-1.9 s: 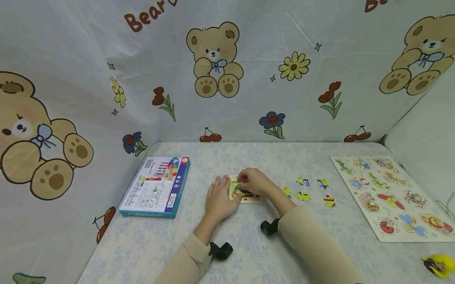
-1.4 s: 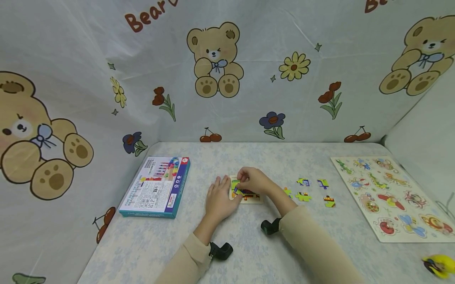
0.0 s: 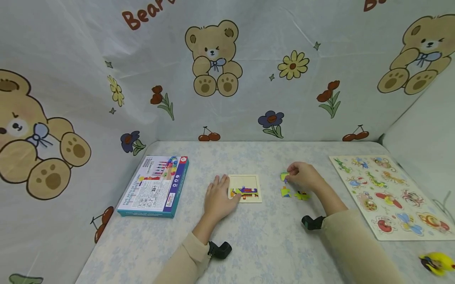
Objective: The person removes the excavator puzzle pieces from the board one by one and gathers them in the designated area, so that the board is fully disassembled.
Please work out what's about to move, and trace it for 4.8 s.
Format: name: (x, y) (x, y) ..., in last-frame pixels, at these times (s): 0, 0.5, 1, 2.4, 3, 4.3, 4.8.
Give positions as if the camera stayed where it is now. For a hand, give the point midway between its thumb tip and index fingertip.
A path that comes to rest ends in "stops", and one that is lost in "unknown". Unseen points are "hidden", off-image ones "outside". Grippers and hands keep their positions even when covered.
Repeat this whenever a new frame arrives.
red and blue striped puzzle piece: (253, 192) (253, 192) (253, 192) (252, 192) (279, 201) (333, 222) (334, 222)
right hand: (290, 176) (280, 178) (260, 189) (258, 192) (286, 199) (328, 214) (285, 199)

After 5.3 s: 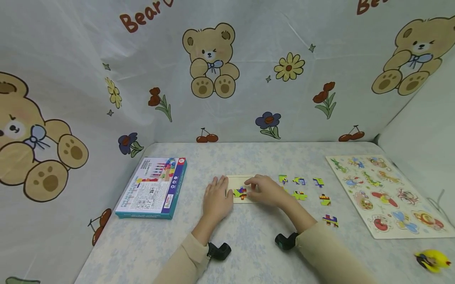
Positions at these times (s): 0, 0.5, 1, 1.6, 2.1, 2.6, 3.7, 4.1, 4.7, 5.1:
purple, blue and red puzzle piece: (242, 193) (242, 192) (242, 190) (264, 194) (303, 210) stops
right hand: (249, 191) (244, 193) (245, 191) (266, 195) (305, 209) (307, 212) (263, 186) (242, 187) (233, 193) (236, 189)

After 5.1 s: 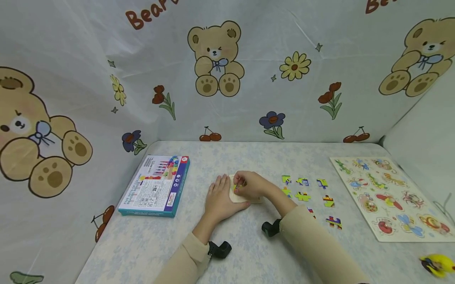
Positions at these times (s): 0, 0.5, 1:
yellow-green and orange puzzle piece: (237, 186) (261, 190) (284, 206)
right hand: (239, 189) (264, 191) (286, 209)

